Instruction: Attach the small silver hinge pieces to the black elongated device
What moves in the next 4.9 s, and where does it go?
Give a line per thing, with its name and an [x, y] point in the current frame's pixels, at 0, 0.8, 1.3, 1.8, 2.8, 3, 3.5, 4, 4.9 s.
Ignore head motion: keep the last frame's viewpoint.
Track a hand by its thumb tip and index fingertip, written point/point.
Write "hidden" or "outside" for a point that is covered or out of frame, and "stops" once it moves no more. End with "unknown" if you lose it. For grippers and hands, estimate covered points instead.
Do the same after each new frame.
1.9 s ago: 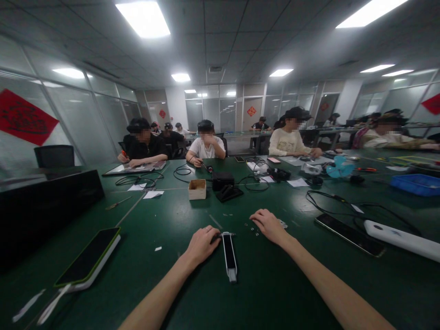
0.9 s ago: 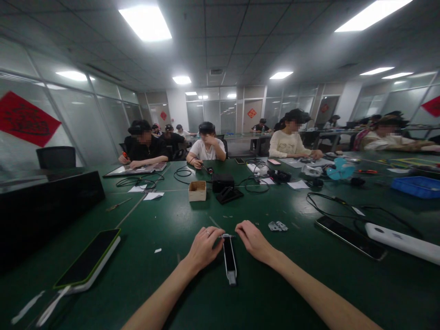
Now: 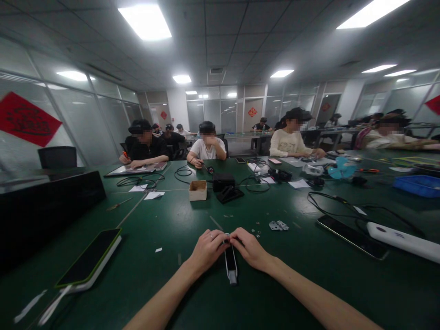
left hand: [227, 242]/[228, 238] [225, 241]/[230, 237] [226, 243]/[231, 239] [227, 242]/[230, 239] [216, 240]/[219, 239] [216, 240]/[218, 238] stops

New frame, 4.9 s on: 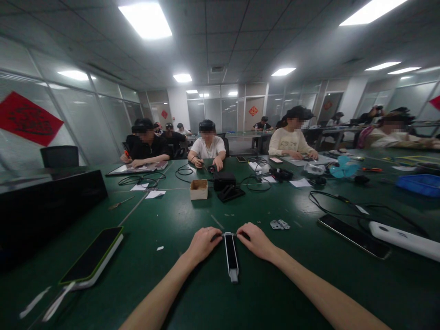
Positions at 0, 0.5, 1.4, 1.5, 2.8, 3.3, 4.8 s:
left hand: [220, 238]/[222, 236] [220, 238]/[222, 237] [221, 238]/[221, 236] [221, 238]/[222, 236] [222, 240]/[223, 233] [219, 237]/[223, 233] [212, 231]/[216, 230]
right hand: [238, 235]/[237, 237] [238, 235]/[237, 237] [238, 235]/[237, 237] [238, 235]/[237, 237] [257, 218]/[254, 218] [272, 221]/[266, 220] [240, 235]/[236, 232]

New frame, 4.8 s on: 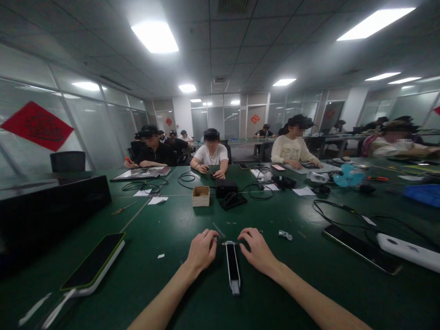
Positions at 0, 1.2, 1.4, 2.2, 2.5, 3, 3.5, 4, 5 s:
silver hinge piece: [285, 236] [285, 236] [285, 236] [285, 236] [285, 236] [284, 235] [249, 241] [240, 245] [241, 247]
left hand: [213, 239]/[218, 238] [218, 244]/[221, 243] stops
right hand: [243, 244]/[238, 241] [241, 244]/[238, 246] [241, 244]/[238, 246] [240, 244]/[237, 243] [265, 231]/[263, 227] [286, 238]/[282, 235] [245, 240]/[241, 235] [238, 245]/[235, 241] [265, 230]/[260, 228]

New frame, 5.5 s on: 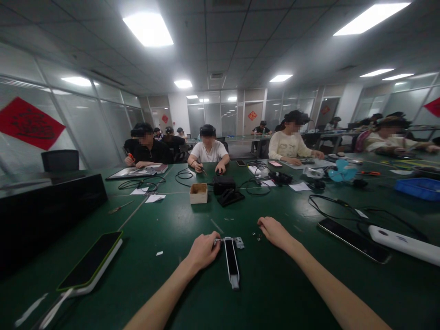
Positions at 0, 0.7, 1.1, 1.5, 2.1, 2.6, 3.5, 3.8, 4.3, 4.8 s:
left hand: [219, 243]/[220, 241] [219, 243]/[220, 241] [219, 243]/[220, 241] [218, 243]/[220, 241] [219, 243]/[220, 243] [219, 243]/[220, 242] [219, 243]/[220, 242] [219, 242]/[219, 242] [218, 241]/[220, 239] [229, 250]/[230, 250]
right hand: [262, 227]/[259, 227] [255, 225]/[252, 228] [240, 240]/[236, 242] [240, 238]/[237, 240] [240, 239]/[236, 239] [240, 240]/[236, 238] [255, 227]/[252, 225] [262, 235]/[260, 235] [255, 232]/[257, 235] [233, 247]/[232, 249]

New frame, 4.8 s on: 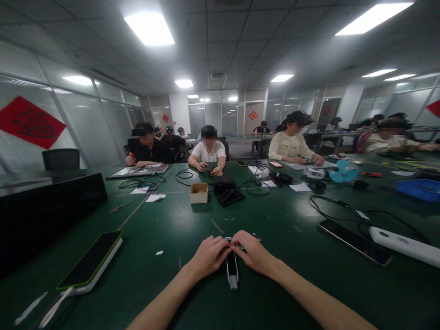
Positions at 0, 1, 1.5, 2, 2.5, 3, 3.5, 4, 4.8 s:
left hand: [229, 250]/[230, 250] [217, 238]/[219, 238] [215, 240]/[218, 242] [217, 240]/[220, 242] [218, 243]/[222, 240] [219, 243]/[222, 240] [217, 240]/[220, 237] [217, 241]/[220, 239] [218, 241]/[220, 242]
right hand: [233, 247]/[232, 249] [236, 242]/[234, 244] [239, 239]/[236, 241] [239, 241]/[238, 243] [239, 240]/[238, 243] [238, 240]/[237, 242] [257, 230]/[256, 228] [249, 234]/[248, 234] [242, 240]/[238, 238]

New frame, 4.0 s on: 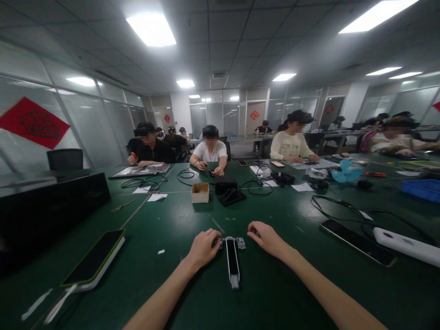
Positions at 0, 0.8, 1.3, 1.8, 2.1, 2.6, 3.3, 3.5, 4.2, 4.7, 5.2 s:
left hand: [218, 240]/[221, 238] [219, 241]/[221, 241] [219, 241]/[221, 241] [218, 241]/[221, 241] [218, 240]/[221, 241] [218, 241]/[221, 241] [219, 241]/[221, 241] [219, 241]/[221, 241] [219, 242]/[222, 240] [228, 247]/[233, 242] [229, 247]/[232, 249]
right hand: [250, 233]/[249, 234] [243, 239]/[239, 237] [240, 240]/[239, 240] [240, 238]/[237, 241] [240, 236]/[237, 234] [243, 229]/[239, 235] [244, 229]/[239, 237] [242, 232]/[239, 242] [264, 241]/[257, 242] [236, 245]/[231, 242] [236, 247]/[231, 244]

